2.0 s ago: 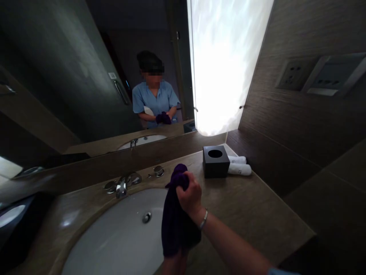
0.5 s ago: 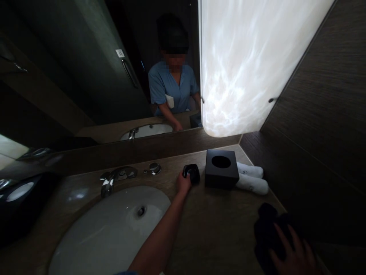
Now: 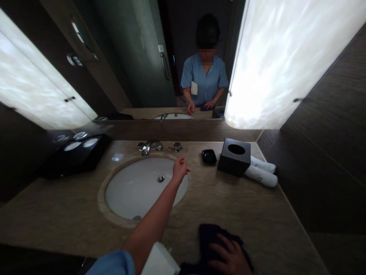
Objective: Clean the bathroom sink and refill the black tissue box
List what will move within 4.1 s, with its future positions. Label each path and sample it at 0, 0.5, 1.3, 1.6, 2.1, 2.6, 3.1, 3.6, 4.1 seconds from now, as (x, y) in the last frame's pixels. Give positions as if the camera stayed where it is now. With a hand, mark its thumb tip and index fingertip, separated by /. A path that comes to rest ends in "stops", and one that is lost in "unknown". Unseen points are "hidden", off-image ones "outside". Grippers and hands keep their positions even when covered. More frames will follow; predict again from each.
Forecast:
dark purple cloth: (220, 246) outside stops
stack of white tissues: (160, 261) (160, 261) (157, 267) (183, 233) (200, 234) (194, 237) (192, 230) (187, 228) (192, 231)
left hand: (187, 162)/(185, 158) (174, 177)/(177, 175) outside outside/(158, 257) (159, 262)/(181, 241) (151, 267)/(176, 242) (165, 267)/(177, 244) (157, 264)/(174, 259) (168, 267)/(181, 250)
right hand: (220, 269)/(211, 259) outside/(175, 258) outside (163, 250)/(200, 200) (189, 262)/(170, 258) (185, 262)/(165, 262) (185, 255)/(198, 233) outside/(186, 260) (189, 273)/(205, 251)

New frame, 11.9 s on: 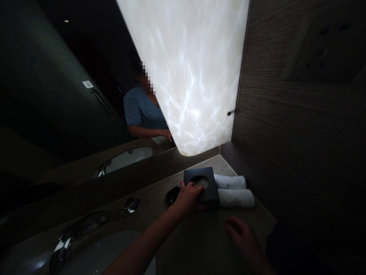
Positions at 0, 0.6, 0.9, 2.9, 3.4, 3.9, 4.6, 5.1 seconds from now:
left hand: (206, 209)/(203, 193) (176, 205)/(179, 203) (175, 210)/(177, 209) (196, 178)/(196, 178) outside unknown
right hand: (227, 225)/(224, 222) (198, 182)/(198, 183) (195, 180)/(194, 184) unknown

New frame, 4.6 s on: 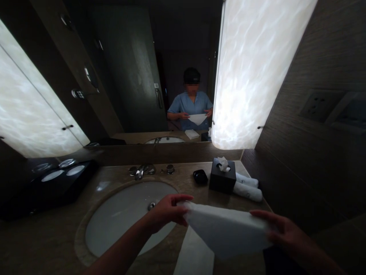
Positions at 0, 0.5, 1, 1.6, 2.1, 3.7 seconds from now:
single white tissue: (226, 229) (213, 188) (226, 164) (227, 163) (226, 166) (224, 168)
left hand: (189, 210)/(192, 199) (206, 161)/(205, 161) (224, 166)/(222, 154) (225, 158)/(226, 160) (220, 164)/(225, 161) unknown
right hand: (259, 227)/(250, 214) (218, 173)/(220, 177) (222, 157)/(228, 151) (228, 162)/(229, 165) (231, 165)/(226, 166) (246, 192)/(238, 176)

